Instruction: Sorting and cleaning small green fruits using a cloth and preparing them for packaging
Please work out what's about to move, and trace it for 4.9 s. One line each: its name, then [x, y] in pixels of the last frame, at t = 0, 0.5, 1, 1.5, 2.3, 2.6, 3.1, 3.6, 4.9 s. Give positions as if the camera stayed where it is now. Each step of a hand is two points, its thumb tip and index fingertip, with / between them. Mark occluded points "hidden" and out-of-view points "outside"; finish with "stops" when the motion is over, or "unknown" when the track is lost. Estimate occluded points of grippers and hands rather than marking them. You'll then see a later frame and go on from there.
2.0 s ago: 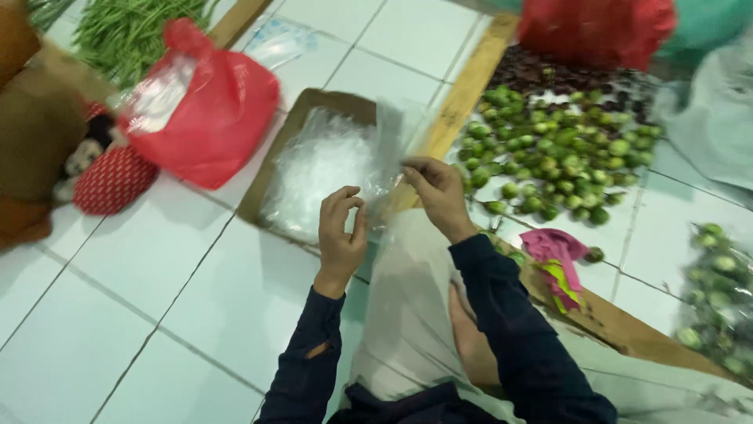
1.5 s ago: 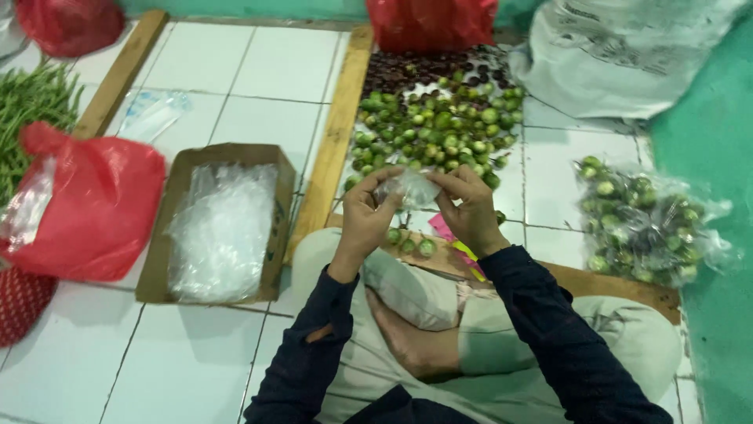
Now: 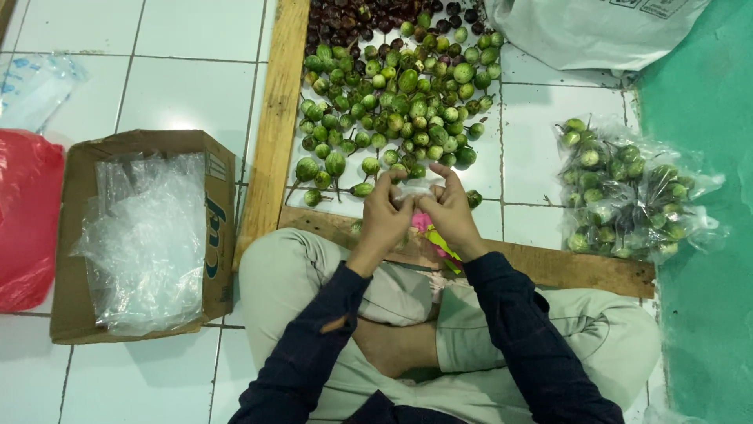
small clear plastic bag: [414, 191] [392, 170] [385, 173] [401, 170] [436, 151] [438, 159] [417, 187] [413, 187] [390, 191]
small round green fruit: [394, 241] [394, 241] [394, 240] [417, 198] [424, 189] [425, 190] [416, 194] [414, 192] [388, 192]
left hand: [411, 201]/[406, 178] [368, 170]/[373, 165] [363, 171]/[366, 164] [380, 175]/[384, 167] [411, 190]/[417, 171] [408, 187]/[416, 177] [408, 200]/[411, 179] [400, 192]/[401, 174] [382, 177]/[385, 175]
right hand: [416, 203]/[428, 165] [404, 204]/[425, 179] [394, 254]/[392, 235] [414, 212]/[414, 190] [412, 202]/[433, 180] [407, 200]/[433, 185] [424, 188]/[432, 182] [425, 188]/[428, 170] [379, 253]/[376, 241]

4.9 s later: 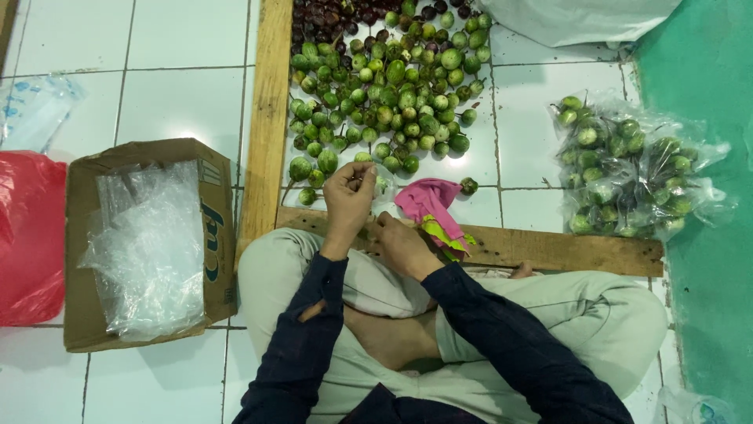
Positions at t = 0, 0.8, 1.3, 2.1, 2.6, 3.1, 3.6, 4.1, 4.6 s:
small clear plastic bag: [379, 185] [383, 184] [394, 190] [384, 191] [389, 196] [376, 185] [380, 182] [382, 183] [387, 189]
small round green fruit: hidden hidden hidden hidden hidden [382, 208] [391, 177] [388, 189] [394, 190]
left hand: [369, 171]/[372, 169] [380, 177]/[383, 171] [387, 182]/[393, 177] [366, 181]/[371, 175] [382, 186]/[384, 185] [363, 176]/[369, 180] [374, 174]/[381, 171] [375, 180]/[378, 171] [399, 199]/[396, 175]
right hand: [375, 248]/[371, 236] [385, 197]/[385, 175] [392, 195]/[401, 180] [396, 182]/[404, 185] [365, 236]/[366, 235] [379, 218]/[370, 208] [385, 182]/[389, 163] [377, 201]/[391, 176] [400, 181]/[400, 180]

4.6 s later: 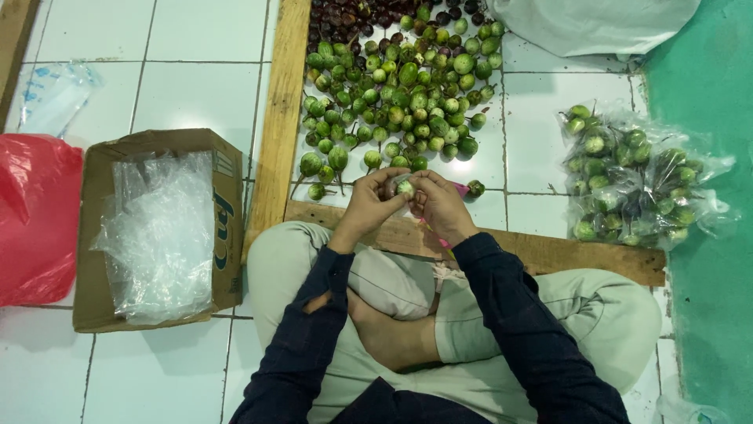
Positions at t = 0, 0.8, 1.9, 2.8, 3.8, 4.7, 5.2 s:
small clear plastic bag: [398, 187] [407, 195] [432, 207] [384, 242] [446, 221] [494, 196] [662, 157]
left hand: [408, 197]/[407, 174] [410, 205]/[414, 185] [434, 232]/[448, 226] [406, 222]/[403, 237] [455, 224]/[459, 222] [501, 187]/[495, 182] [690, 174]/[656, 138]
right hand: [411, 180]/[410, 179] [424, 208]/[424, 205] [449, 181]/[448, 178] [416, 224]/[415, 234] [459, 209]/[452, 201] [536, 180]/[531, 174] [728, 174]/[746, 163]

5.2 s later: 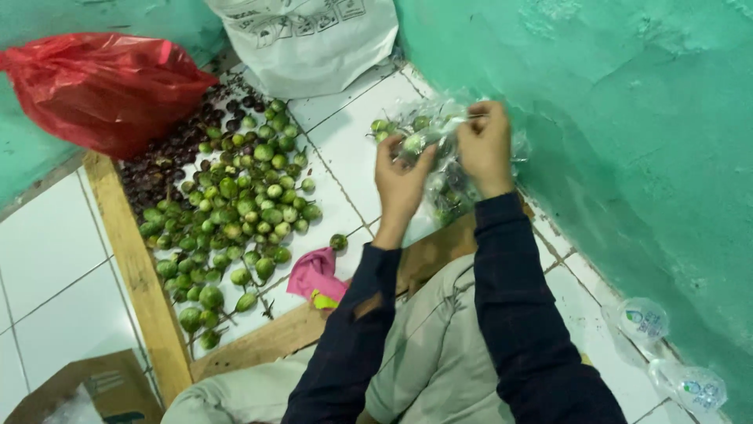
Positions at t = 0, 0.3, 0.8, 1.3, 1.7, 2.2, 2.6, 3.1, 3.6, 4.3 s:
small clear plastic bag: [426, 138] [470, 117] [475, 110] stops
pink and yellow cloth: [315, 278] [315, 278] [315, 278] [315, 278] [300, 275] [318, 268] [278, 280] [296, 288] [317, 260] [279, 256]
left hand: [432, 150]/[398, 136] [486, 119]/[461, 97] [469, 137]/[452, 87] [301, 256]/[292, 240] [257, 297]/[254, 287] [275, 287]/[272, 281] [270, 280]/[275, 280] [279, 277]/[283, 289] [310, 273]/[303, 262] [299, 266]/[288, 256]
right hand: [465, 128]/[470, 112] [503, 124]/[498, 121] [480, 129]/[505, 96] [319, 256]/[316, 231] [294, 299]/[300, 271] [315, 298]/[321, 283] [288, 312]/[271, 276] [301, 315]/[309, 299] [291, 264]/[312, 273] [268, 289]/[264, 255]

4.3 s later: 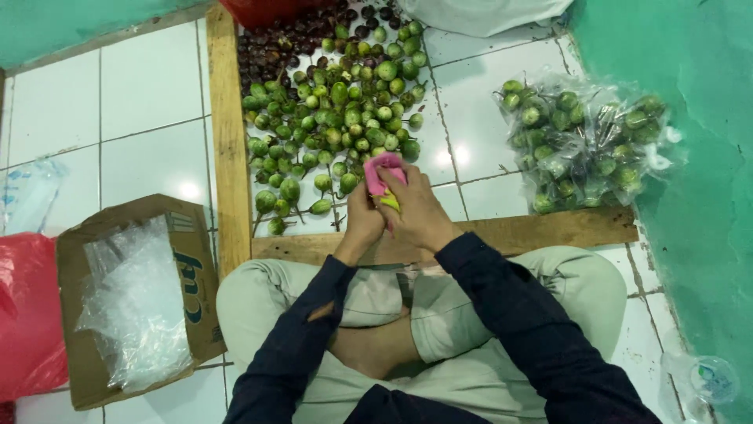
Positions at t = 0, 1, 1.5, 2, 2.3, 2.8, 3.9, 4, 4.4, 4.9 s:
pink and yellow cloth: [385, 178] [387, 188] [388, 194] [376, 187] [391, 183] [367, 191] [395, 205] [402, 193] [356, 192] [410, 190]
dark-blemished round green fruit: hidden [377, 194] [377, 194] [378, 195] [387, 201] hidden [396, 202] [398, 196] [403, 200] [409, 206]
left hand: [393, 196]/[387, 182] [374, 202]/[368, 180] [384, 204]/[375, 171] [373, 207]/[371, 184] [376, 206]/[376, 186] [375, 205]/[381, 198] [381, 197]/[392, 215] [382, 196]/[389, 208] [376, 206]/[382, 195] [395, 209]/[399, 191]
right hand: [375, 202]/[379, 170] [391, 173]/[381, 192] [372, 174]/[371, 186] [364, 191]/[368, 179] [387, 170]/[390, 195] [358, 196]/[369, 202] [395, 167]/[388, 202] [414, 160]/[400, 192] [346, 205]/[349, 184] [432, 145]/[418, 181]

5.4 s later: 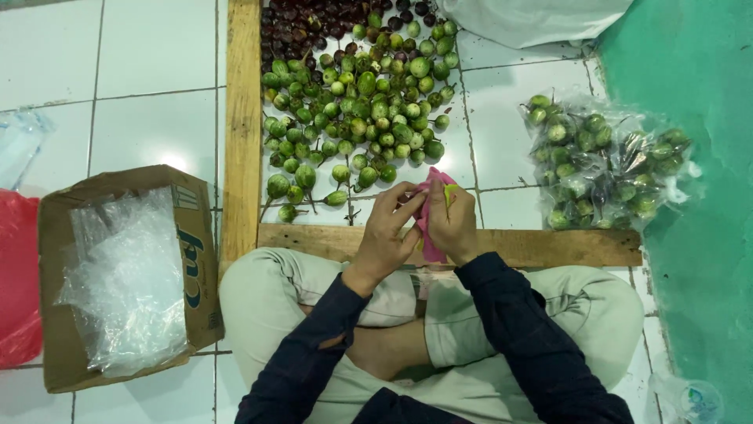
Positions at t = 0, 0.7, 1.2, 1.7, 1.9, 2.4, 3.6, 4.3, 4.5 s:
pink and yellow cloth: [433, 210] [408, 183] [401, 195] [440, 187] [425, 191] [427, 183] [436, 204] [442, 197] [434, 197]
dark-blemished round green fruit: hidden hidden hidden [426, 200] [420, 197] [405, 189] [374, 239] stops
left hand: [420, 217]/[427, 193] [422, 205]/[422, 205] [404, 209]/[409, 207] [428, 211]/[426, 189] [426, 214]/[417, 186] [398, 193]/[405, 175] [379, 255]/[369, 237] [373, 206]/[356, 195] [368, 176]/[358, 167]
right hand: [436, 181]/[432, 216] [409, 187]/[408, 191] [401, 211]/[394, 185] [468, 147]/[446, 175] [420, 186]/[403, 204] [423, 174]/[416, 190] [457, 165]/[447, 177] [470, 164]/[458, 173] [462, 165]/[446, 170]

